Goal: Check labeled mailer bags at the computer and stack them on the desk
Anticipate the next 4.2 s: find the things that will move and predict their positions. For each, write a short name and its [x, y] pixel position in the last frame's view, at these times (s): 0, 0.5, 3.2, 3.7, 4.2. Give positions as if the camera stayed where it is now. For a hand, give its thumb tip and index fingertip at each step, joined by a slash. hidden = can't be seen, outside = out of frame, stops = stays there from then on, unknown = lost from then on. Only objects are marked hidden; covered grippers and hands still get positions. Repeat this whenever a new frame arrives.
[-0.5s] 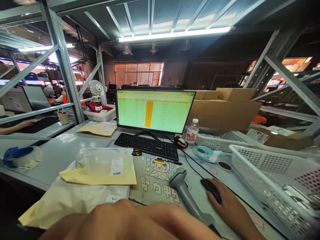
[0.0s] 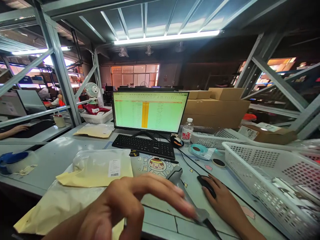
white and yellow mailer bag with 'beauty' lettering: [62, 207] [62, 207] [3, 230] hidden hidden
left hand: [105, 225]/outside [160, 167]/[153, 178] [41, 218]/[64, 200] unknown

